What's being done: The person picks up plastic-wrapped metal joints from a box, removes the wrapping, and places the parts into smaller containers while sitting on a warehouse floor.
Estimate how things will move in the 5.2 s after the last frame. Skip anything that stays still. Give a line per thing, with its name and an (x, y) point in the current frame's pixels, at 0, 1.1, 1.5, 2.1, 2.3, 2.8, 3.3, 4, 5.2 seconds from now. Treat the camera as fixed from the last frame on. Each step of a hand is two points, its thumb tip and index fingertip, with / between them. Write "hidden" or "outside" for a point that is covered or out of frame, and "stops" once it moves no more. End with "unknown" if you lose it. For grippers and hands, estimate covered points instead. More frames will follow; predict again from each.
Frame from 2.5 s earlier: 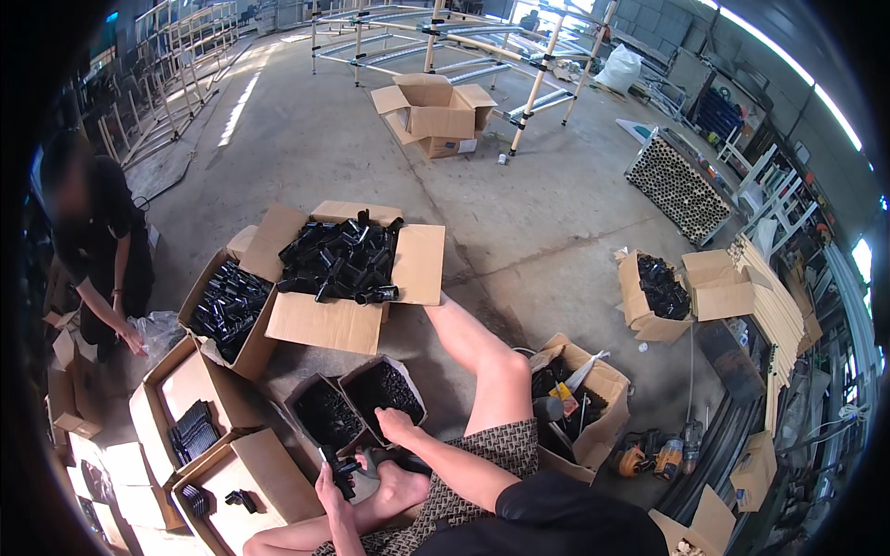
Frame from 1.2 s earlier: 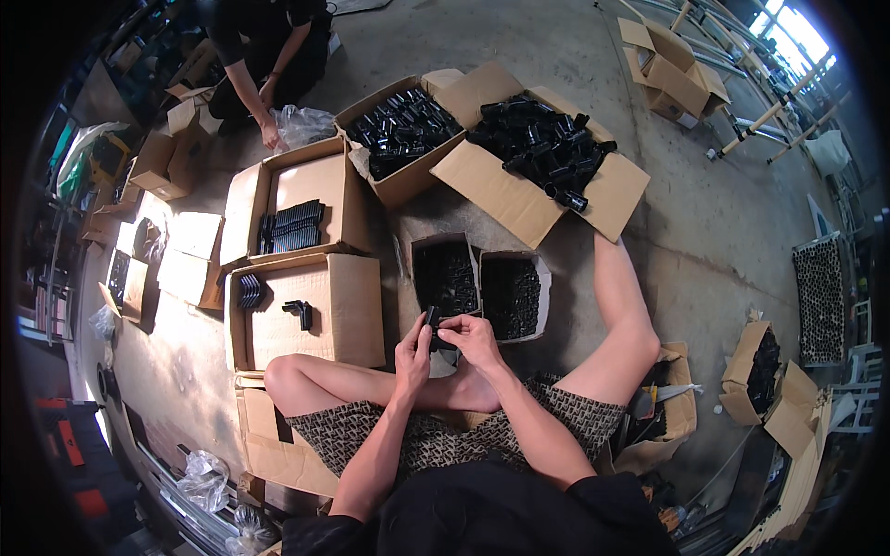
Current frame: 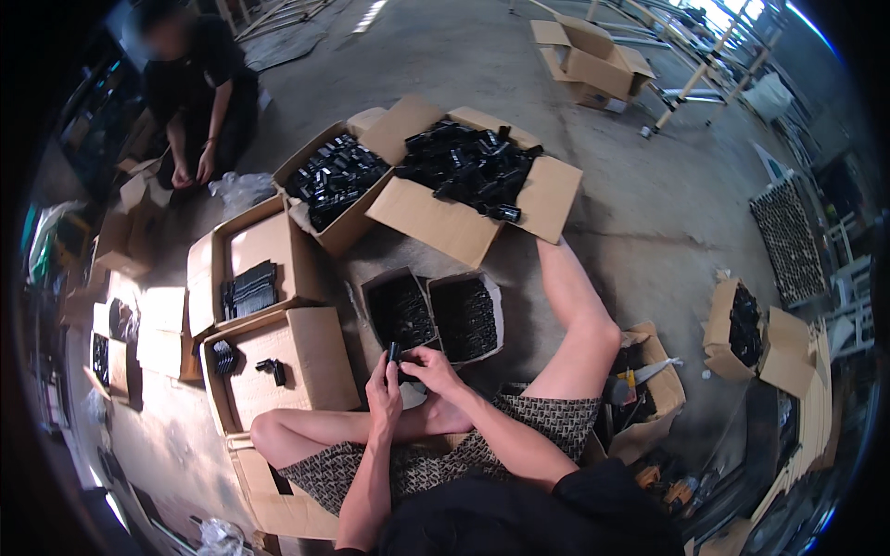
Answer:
black metal joint assembly: (398, 363) (408, 365) (404, 365) (413, 368) (457, 232) (447, 194) stops
black metal joint half: (273, 370) (273, 370) (273, 370) (273, 370) (273, 370) (273, 370) (273, 370) (278, 372) (394, 372)
black metal joint half: hidden hidden hidden hidden hidden hidden hidden (462, 336) (402, 368)
left hand: (392, 364)/(388, 351) (398, 364)/(392, 352) (395, 364)/(391, 354) (395, 359)/(407, 355) (401, 359)/(413, 361) (425, 361)/(428, 358) unknown
right hand: (403, 361)/(402, 360) (410, 361)/(411, 361) (407, 363)/(410, 360) (423, 355)/(427, 366) (473, 234)/(474, 251) (476, 299)/(474, 297) (474, 326)/(473, 311) (462, 345)/(463, 329) (398, 376)/(405, 367)

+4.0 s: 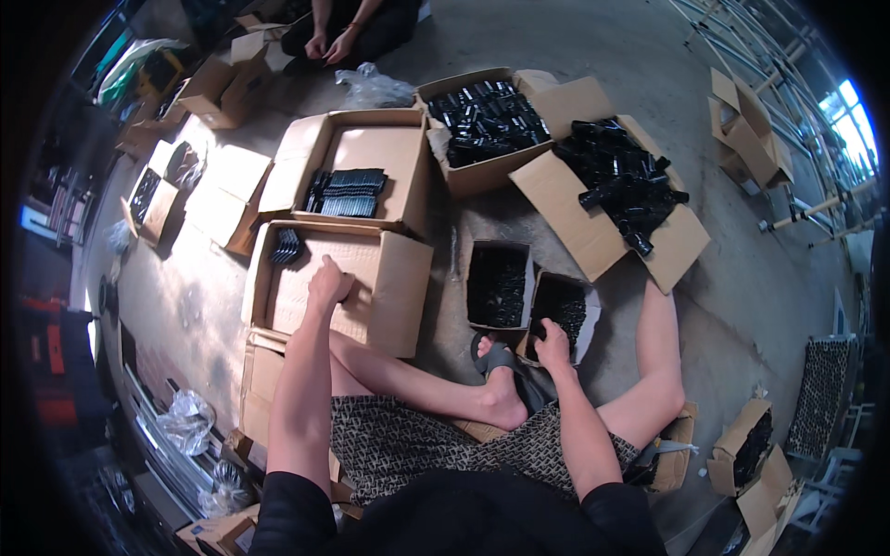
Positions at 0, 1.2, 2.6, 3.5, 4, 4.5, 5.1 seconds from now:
black metal joint half: (341, 285) (474, 342) (451, 339) (479, 342) (482, 351) stops
black metal joint half: (538, 329) (477, 338) (453, 334) (478, 348) (481, 354) (480, 356) (473, 356)
left hand: (344, 275)/(341, 267) (461, 330)/(470, 332) (442, 320)/(450, 333) (472, 342)/(481, 346) (478, 335)/(478, 352) (471, 367)/(482, 348) (464, 374)/(477, 348)
right hand: (535, 338)/(542, 324) (475, 346)/(481, 339) (485, 306)/(488, 299) (488, 337)/(487, 331) (485, 351)/(483, 343) (490, 347)/(485, 337) (482, 365)/(481, 348)

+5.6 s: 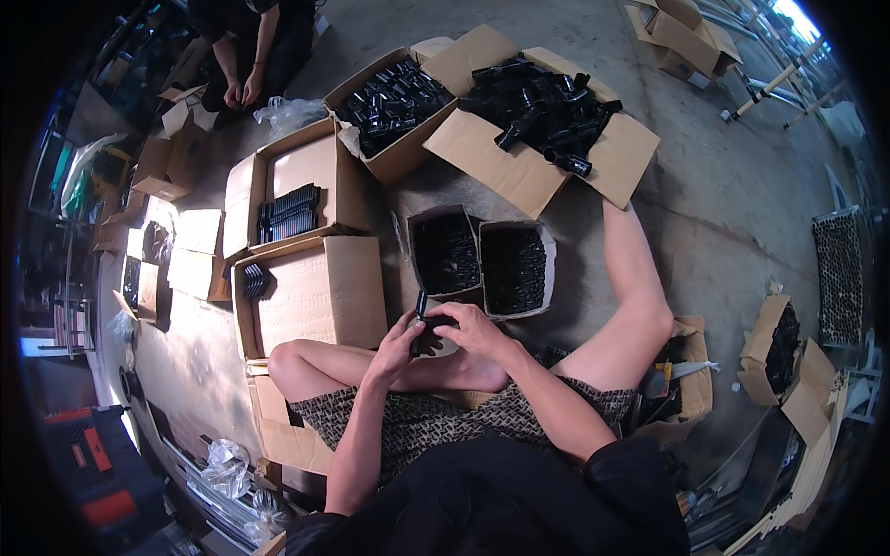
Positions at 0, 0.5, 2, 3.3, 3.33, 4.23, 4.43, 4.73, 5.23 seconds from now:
black metal joint half: (423, 324) (443, 329) (444, 313) (442, 315) (442, 315) (452, 319) (458, 324) (448, 325) (452, 310)
black metal joint half: (430, 329) (445, 327) (450, 316) (448, 308) (448, 308) (454, 316) (460, 318) (452, 320) (456, 307)
left hand: (419, 320)/(426, 309) (443, 336)/(445, 323) (444, 312)/(441, 304) (445, 312)/(441, 304) (445, 312)/(441, 304) (442, 310)/(438, 303) (446, 313)/(450, 311) (331, 220)/(330, 226) (325, 207)/(319, 208)
right hand: (436, 332)/(431, 312) (452, 327)/(448, 317) (459, 306)/(455, 300) (452, 309)/(457, 304) (453, 307)/(459, 303) (446, 320)/(458, 307) (454, 326)/(461, 316) (453, 330)/(460, 327) (450, 319)/(458, 318)

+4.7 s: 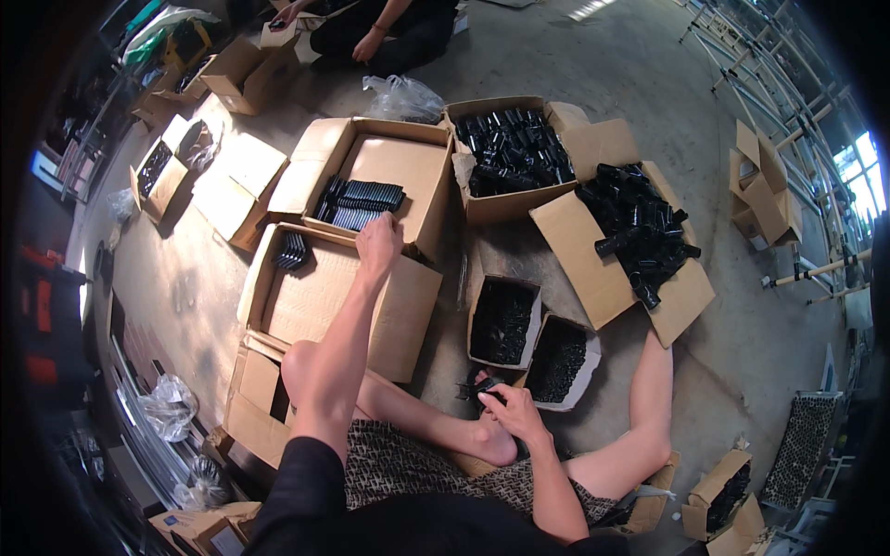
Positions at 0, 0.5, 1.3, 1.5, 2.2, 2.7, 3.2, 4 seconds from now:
black metal joint half: hidden hidden hidden hidden (377, 226) (480, 376) (465, 354) (479, 376)
left hand: (415, 234)/(408, 237) (409, 214)/(401, 211) (412, 208)/(404, 211) (410, 207)/(402, 210) (388, 214)/(393, 205) (470, 368)/(481, 367) (463, 372)/(470, 348) (481, 390)/(481, 369)
right hand: (487, 397)/(491, 395) (490, 386)/(494, 386) (490, 384)/(493, 384) (488, 385)/(491, 385) (489, 384)/(493, 383) (493, 379)/(489, 389) (501, 376)/(497, 391) (503, 360)/(488, 379)

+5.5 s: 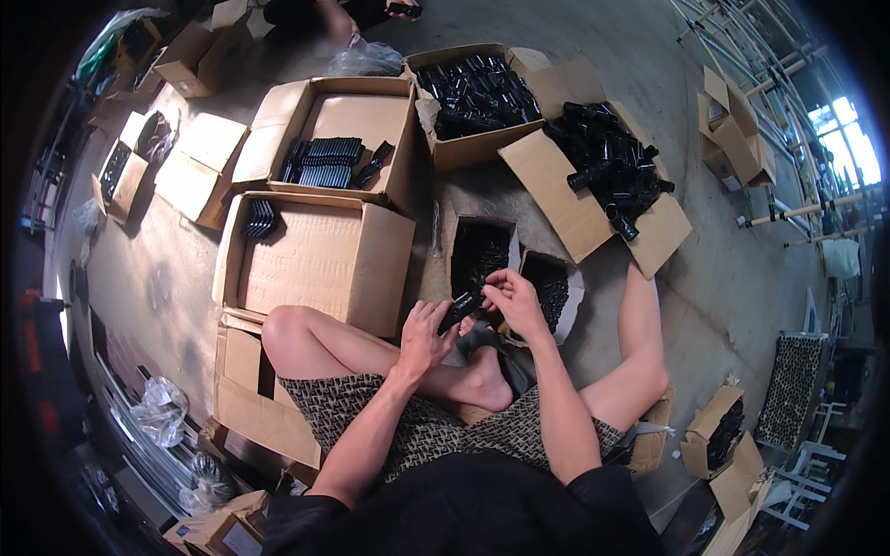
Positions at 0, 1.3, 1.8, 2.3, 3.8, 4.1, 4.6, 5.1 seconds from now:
black metal joint half: (460, 310) (449, 317) (455, 313) (472, 324) (462, 327) (466, 321) stops
black metal joint half: (463, 313) (451, 320) (459, 318) (475, 333) (465, 334) (470, 328) stops
left hand: (461, 324)/(455, 303) (451, 323)/(449, 309) (458, 320)/(451, 304) (471, 327)/(472, 308) (461, 310)/(471, 315) (463, 311)/(467, 309) (469, 311)/(471, 305) (468, 311)/(470, 302)
right hand: (487, 290)/(487, 288) (456, 314)/(458, 309) (462, 310)/(471, 293) (477, 315)/(470, 312) (527, 321)/(528, 321) (494, 316)/(493, 310) (476, 317)/(477, 310) (475, 314)/(476, 309)

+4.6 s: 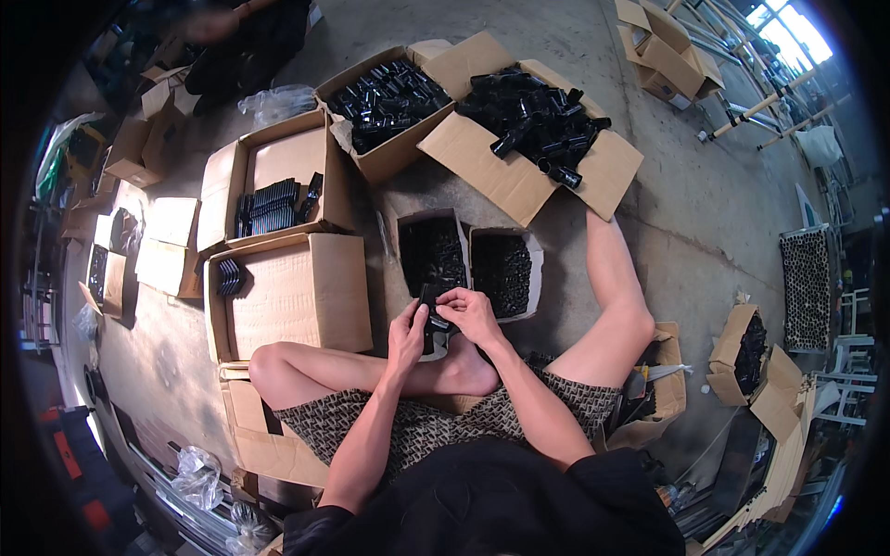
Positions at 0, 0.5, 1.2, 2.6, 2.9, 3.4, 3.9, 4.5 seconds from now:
black metal joint half: (432, 313) (433, 313) (435, 314) (430, 310) (396, 285) (401, 295) (404, 295) (404, 302)
black metal joint half: (438, 320) (438, 320) (440, 321) (435, 309) (402, 279) (406, 292) (408, 293) (408, 301)
black metal joint half: (426, 303) (425, 303) (426, 304) (422, 312) (388, 289) (396, 296) (400, 296) (398, 303)
left hand: (427, 306)/(430, 300) (426, 306)/(428, 297) (428, 308)/(431, 301) (420, 327)/(412, 295) (395, 295)/(389, 282) (404, 304)/(393, 288) (407, 304)/(399, 288) (410, 305)/(401, 287)
right hand: (440, 309)/(440, 303) (438, 307)/(439, 302) (439, 307)/(443, 305) (436, 290)/(429, 306) (426, 264)/(430, 275) (447, 280)/(444, 276) (455, 273)/(454, 263) (412, 288)/(413, 280)

